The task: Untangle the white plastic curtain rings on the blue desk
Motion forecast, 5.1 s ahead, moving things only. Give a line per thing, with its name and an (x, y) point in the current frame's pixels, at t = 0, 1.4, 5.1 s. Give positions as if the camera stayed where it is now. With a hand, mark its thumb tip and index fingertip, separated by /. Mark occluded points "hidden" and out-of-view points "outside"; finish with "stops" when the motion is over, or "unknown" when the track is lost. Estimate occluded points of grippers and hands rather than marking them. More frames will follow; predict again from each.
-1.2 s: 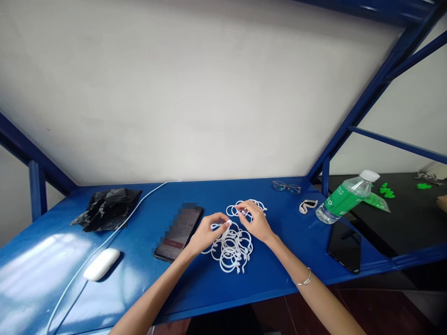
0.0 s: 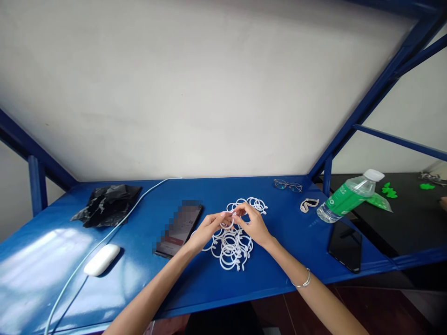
left hand: (227, 212)/(237, 215) (234, 224)/(232, 215) unknown

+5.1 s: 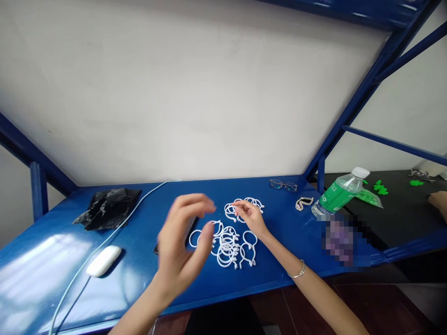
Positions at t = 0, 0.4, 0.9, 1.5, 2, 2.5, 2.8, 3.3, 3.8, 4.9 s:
white plastic curtain ring: (231, 210) (231, 209) (225, 207) (224, 214) (226, 217) (248, 204) hidden hidden hidden hidden
white plastic curtain ring: (250, 237) (250, 237) (250, 237) (250, 237) (250, 237) (250, 237) (250, 237) (245, 231) (235, 207) (226, 215)
right hand: (237, 207)/(233, 205) (235, 209)/(233, 206) (235, 210)/(232, 207) (235, 212)/(232, 212) (234, 213)/(233, 217) (248, 204)/(246, 205) (250, 221)/(240, 221) (245, 227)/(244, 229) (234, 216)/(237, 215) (233, 214)/(233, 212)

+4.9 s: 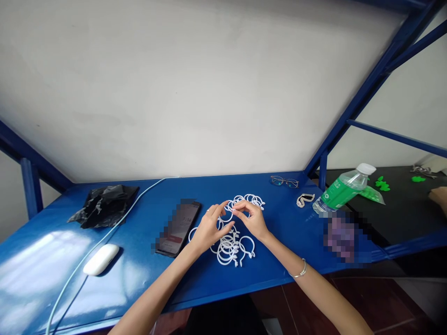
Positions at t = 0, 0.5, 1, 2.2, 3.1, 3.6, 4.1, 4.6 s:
white plastic curtain ring: (226, 213) (227, 215) (232, 205) (238, 192) stops
white plastic curtain ring: hidden hidden hidden (228, 219) (226, 215) (228, 216) (229, 207) (244, 200)
left hand: (231, 220)/(230, 202) (231, 221)/(229, 207) (230, 218)/(226, 201) (227, 213)/(226, 215) (231, 219)/(228, 206) (233, 224)/(229, 211) (232, 220)/(228, 201) (246, 254)/(248, 250)
right hand: (233, 211)/(233, 210) (234, 211)/(231, 212) (239, 204)/(236, 204) (236, 218)/(232, 213) (235, 211)/(233, 210) (236, 211)/(236, 214) (238, 205)/(239, 208) (250, 200)/(248, 198)

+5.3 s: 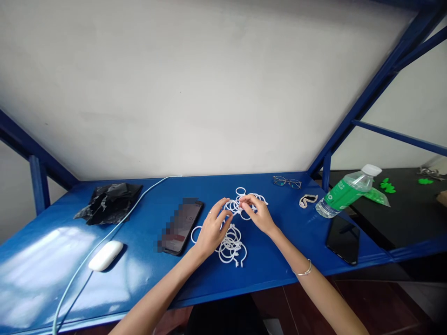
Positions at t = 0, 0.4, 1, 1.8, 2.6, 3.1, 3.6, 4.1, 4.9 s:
white plastic curtain ring: (230, 213) (229, 211) (229, 215) (244, 200) hidden hidden hidden hidden hidden
white plastic curtain ring: hidden hidden hidden hidden (231, 221) (230, 215) (231, 217) (230, 211) (245, 200)
left hand: (231, 217)/(233, 216) (232, 217)/(232, 207) (234, 221)/(232, 207) (231, 224)/(225, 229) (229, 214)/(228, 216) (236, 222)/(233, 206) (236, 222)/(232, 210) (234, 219)/(231, 202) (220, 218)/(222, 221)
right hand: (243, 204)/(239, 203) (236, 210)/(234, 208) (237, 212)/(235, 213) (249, 198)/(247, 198) (235, 214)/(229, 210) (235, 212)/(235, 210) (237, 212)/(236, 214) (238, 208)/(237, 208) (250, 198)/(249, 195)

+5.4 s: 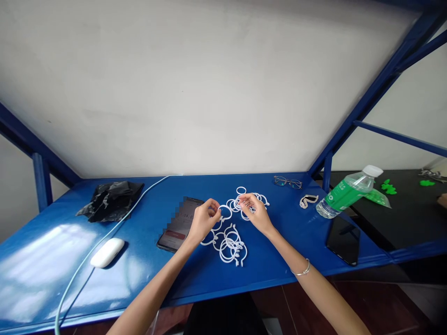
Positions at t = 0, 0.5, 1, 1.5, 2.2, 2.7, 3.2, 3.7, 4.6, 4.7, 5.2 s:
white plastic curtain ring: (225, 212) (223, 214) (230, 212) (227, 215) (228, 213) (243, 199) hidden hidden hidden hidden hidden
white plastic curtain ring: hidden hidden hidden hidden hidden hidden (231, 222) (226, 219) (229, 215) (229, 215) (243, 199)
left hand: (222, 209)/(220, 211) (226, 212)/(223, 209) (234, 218)/(234, 202) (236, 220)/(231, 208) (235, 220)/(230, 205) (229, 225)/(225, 229) (231, 218)/(230, 221) (230, 213)/(229, 212) (234, 219)/(230, 207) (233, 219)/(230, 207) (222, 216)/(222, 213)
right hand: (241, 203)/(239, 200) (229, 221)/(229, 213) (237, 208)/(237, 208) (236, 211)/(233, 209) (236, 209)/(234, 209) (249, 200)/(247, 199) (242, 211)/(234, 208) (235, 216)/(231, 212) (237, 211)/(236, 212) (237, 211)/(236, 213) (249, 198)/(247, 199)

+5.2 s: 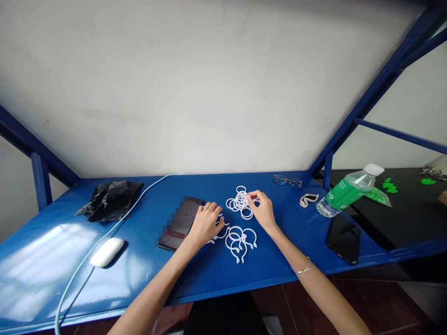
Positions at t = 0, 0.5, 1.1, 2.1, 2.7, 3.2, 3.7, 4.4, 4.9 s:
white plastic curtain ring: hidden (219, 222) (223, 218) (228, 211) (229, 211) (247, 198) hidden hidden hidden
white plastic curtain ring: (222, 232) (222, 232) (222, 232) (222, 232) (222, 232) (222, 232) (226, 228) (228, 215) (229, 212)
left hand: (222, 215)/(222, 212) (222, 220)/(224, 215) (221, 210)/(226, 209) (235, 219)/(230, 204) (233, 217)/(230, 204) (224, 227)/(225, 226) (224, 219)/(226, 223) (232, 215)/(230, 208) (234, 218)/(231, 205)
right hand: (249, 197)/(247, 198) (251, 198)/(247, 195) (233, 217)/(228, 212) (237, 208)/(233, 207) (239, 207)/(236, 209) (254, 196)/(252, 197) (253, 197)/(250, 197) (236, 211)/(232, 209) (237, 208)/(233, 207)

